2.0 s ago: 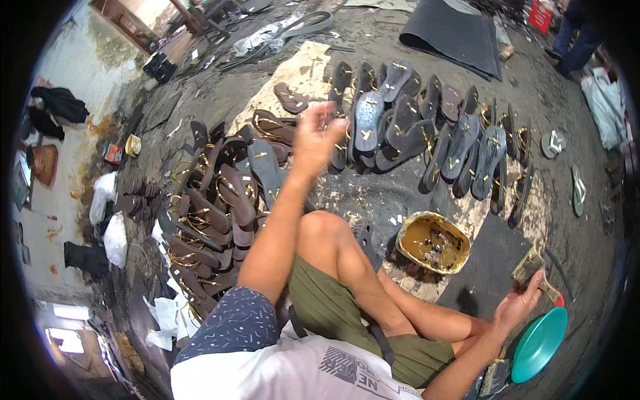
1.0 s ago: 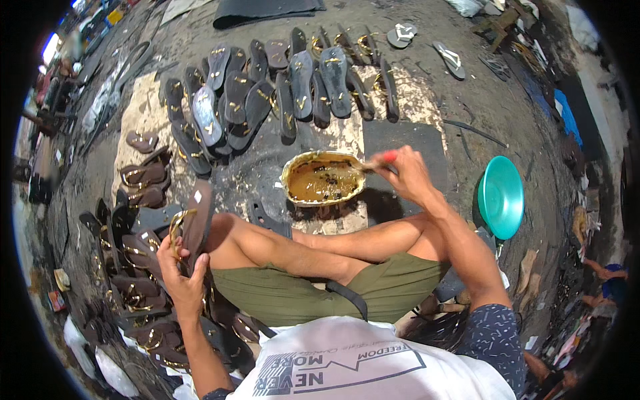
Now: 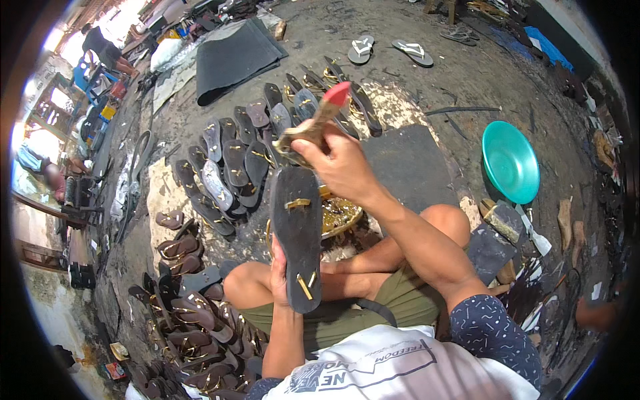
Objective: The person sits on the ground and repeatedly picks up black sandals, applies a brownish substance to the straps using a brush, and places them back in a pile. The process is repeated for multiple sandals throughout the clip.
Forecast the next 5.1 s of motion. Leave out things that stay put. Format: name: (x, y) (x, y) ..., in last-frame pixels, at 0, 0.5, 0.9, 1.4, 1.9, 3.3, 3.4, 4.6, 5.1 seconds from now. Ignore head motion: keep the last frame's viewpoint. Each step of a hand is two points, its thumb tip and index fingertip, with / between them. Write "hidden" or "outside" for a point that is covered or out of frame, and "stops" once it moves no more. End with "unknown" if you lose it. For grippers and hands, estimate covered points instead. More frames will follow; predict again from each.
red-tipped glue brush: (312, 125) (312, 212) (308, 220) (426, 174) (450, 166) (354, 177) (362, 184) (304, 177) (294, 188)
black-soled sandal with gold straps: (297, 238) (264, 206) (277, 196) (309, 169) (336, 103) stops
black-soled sandal with gold straps: hidden hidden hidden hidden hidden (206, 279) (202, 277) (281, 233) (291, 215)
left hand: (272, 251)/(278, 226) (237, 223)/(255, 197) (258, 209)/(268, 185) (291, 163)/(308, 158) (338, 136)/(346, 139) (214, 293)/(204, 279) (205, 290)/(198, 275) (252, 235)/(263, 211) (261, 215)/(277, 190)
right hand: (300, 152)/(299, 139) (297, 232)/(294, 218) (300, 242)/(291, 223) (402, 188)/(398, 173) (440, 170)/(441, 159) (353, 189)/(351, 177) (369, 187)/(368, 177) (292, 210)/(289, 193) (287, 213)/(282, 200)

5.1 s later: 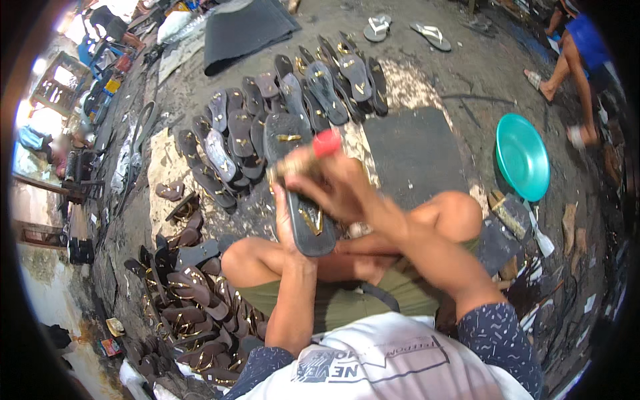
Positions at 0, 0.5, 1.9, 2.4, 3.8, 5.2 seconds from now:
red-tipped glue brush: (303, 157) (461, 167) (351, 169) (332, 173) (333, 176) (344, 126)
black-soled sandal with gold straps: (298, 185) (291, 111) (289, 100) stops
black-soled sandal with gold straps: hidden hidden hidden hidden (211, 267) (297, 213)
black-soled sandal with gold straps: hidden hidden (148, 293) (138, 306) (168, 334) (168, 334)
left hand: (264, 185)/(283, 160) (270, 111)/(286, 102) (140, 302)/(131, 297) (132, 301)/(128, 302) (195, 286)/(193, 265) (273, 226)/(278, 201)
right hand: (293, 184)/(288, 169) (437, 176)/(441, 159) (353, 178)/(352, 169) (336, 181)/(335, 171) (334, 185)/(335, 175) (323, 143)/(319, 133)

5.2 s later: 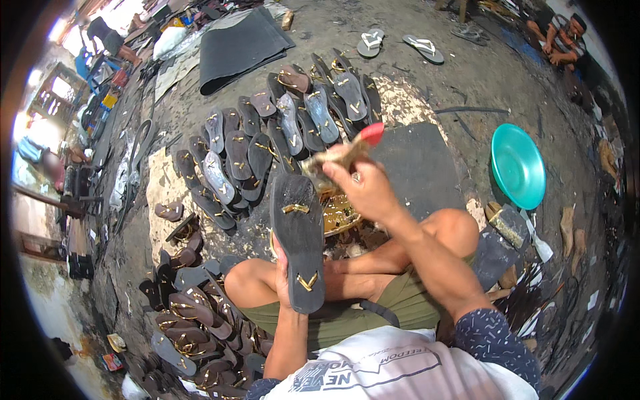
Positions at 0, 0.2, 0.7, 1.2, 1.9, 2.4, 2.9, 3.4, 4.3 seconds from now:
red-tipped glue brush: (340, 155) (314, 183) (296, 176) (408, 180) (405, 147) (339, 180) (301, 172) (315, 162) (280, 186)
black-soled sandal with gold straps: (298, 240) (283, 223) (304, 216) (266, 150) (252, 150) stops
black-soled sandal with gold straps: hidden hidden hidden hidden hidden (220, 282) (273, 246) (282, 245) (289, 213)
left hand: (275, 251)/(279, 227) (258, 231)/(267, 207) (271, 216)/(293, 193) (249, 154)/(266, 146) (188, 297)/(180, 309) (227, 298)/(214, 286) (246, 252)/(255, 228) (253, 254)/(266, 228) (251, 215)/(263, 188)
right hand: (320, 173)/(316, 163) (303, 211)/(298, 198) (295, 208)/(286, 192) (386, 194)/(386, 180) (383, 154)/(381, 148) (332, 192)/(331, 182) (294, 190)/(293, 176) (297, 183)/(296, 168) (277, 223)/(270, 206)

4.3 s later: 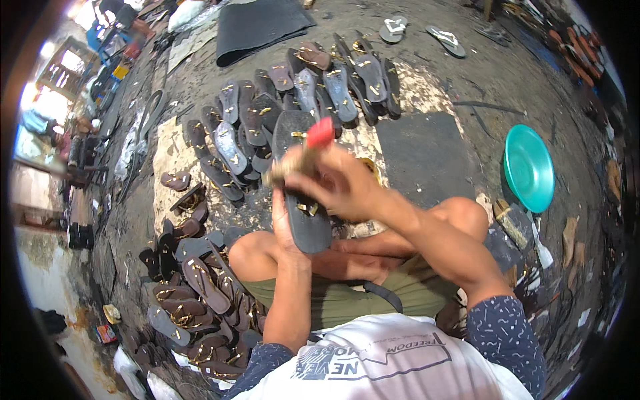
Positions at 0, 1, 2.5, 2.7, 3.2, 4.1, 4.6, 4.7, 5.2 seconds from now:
red-tipped glue brush: (298, 155) (449, 168) (340, 177) (377, 168) (367, 115) (319, 125) (306, 167) (297, 164) (453, 167)
black-soled sandal with gold straps: (302, 185) (203, 113) stops
black-soled sandal with gold straps: hidden hidden (181, 227) (231, 253) (289, 208) (295, 217) (305, 192) (301, 190) (196, 138)
left hand: (262, 185)/(276, 159) (196, 146)/(202, 146) (193, 244)/(163, 228) (251, 272)/(222, 252) (257, 220)/(268, 191) (258, 220)/(283, 193) (269, 185)/(281, 159) (266, 186)/(278, 159) (180, 144)/(188, 133)
right hand: (291, 193)/(285, 175) (433, 171)/(438, 161) (344, 183)/(342, 174) (384, 179)/(383, 170) (344, 131)/(344, 116) (314, 152)/(308, 133) (298, 193)/(289, 177) (294, 195)/(282, 184) (434, 171)/(440, 159)

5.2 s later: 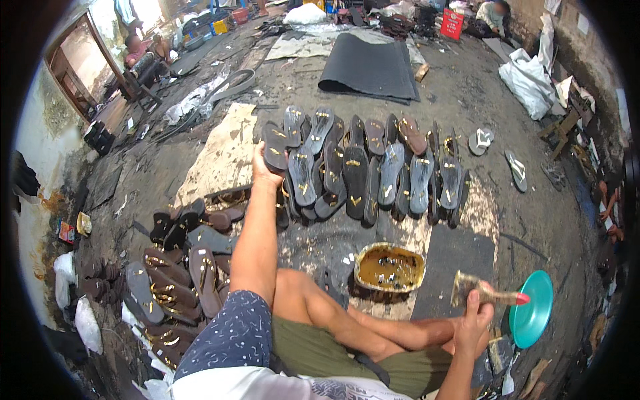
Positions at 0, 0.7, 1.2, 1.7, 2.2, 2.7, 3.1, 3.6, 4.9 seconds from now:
red-tipped glue brush: (485, 294) (479, 267) (394, 264) (439, 272) (456, 247) (420, 218) (423, 212) (405, 285) (485, 285)
black-soled sandal with gold straps: hidden hidden (192, 222) (285, 297) (334, 271) (361, 297) (359, 291) (370, 255) (374, 171)
left hand: (256, 141)/(269, 137) (177, 203)/(167, 175) (173, 265)/(165, 245) (287, 327)/(275, 297) (298, 268)/(323, 254) (317, 286)/(343, 272) (313, 287)/(341, 269) (333, 250)/(360, 248) (334, 224)/(341, 215)
right hand: (472, 292)/(477, 283) (465, 266)/(465, 262) (389, 273)/(392, 263) (442, 280)/(442, 271) (449, 250)/(445, 239) (398, 236)/(397, 222) (402, 232)/(405, 210) (380, 302)/(381, 280) (476, 284)/(479, 273)

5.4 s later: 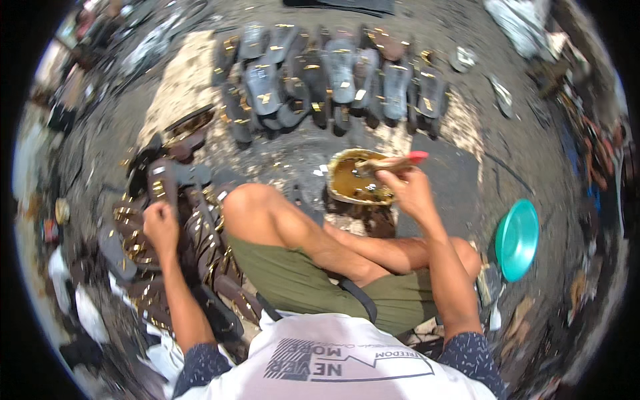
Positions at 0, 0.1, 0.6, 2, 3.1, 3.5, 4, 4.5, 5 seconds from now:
red-tipped glue brush: (388, 163) (374, 168) (456, 170) (356, 235) (459, 214) (453, 177) (382, 162) (417, 183) (359, 155)
black-soled sandal with gold straps: (163, 192) (160, 191) (202, 189) (304, 134) (391, 84) stops
black-soled sandal with gold straps: (116, 252) (116, 252) (116, 252) (116, 252) (116, 252) (114, 257) (98, 249) (231, 211) (307, 194)
left hand: (166, 209)/(163, 208) (158, 206)/(157, 205) (202, 199)/(203, 177) (279, 129)/(311, 116) (334, 97)/(347, 108) (117, 229)/(114, 239) (105, 250)/(103, 253) (238, 245)/(220, 215) (268, 179)/(295, 165)
right hand: (382, 174)/(383, 164) (371, 179)/(375, 170) (445, 178)/(447, 174) (326, 247)/(327, 224) (443, 211)/(447, 203) (444, 180)/(445, 169) (382, 172)/(383, 164) (420, 184)/(422, 178) (336, 176)/(341, 156)

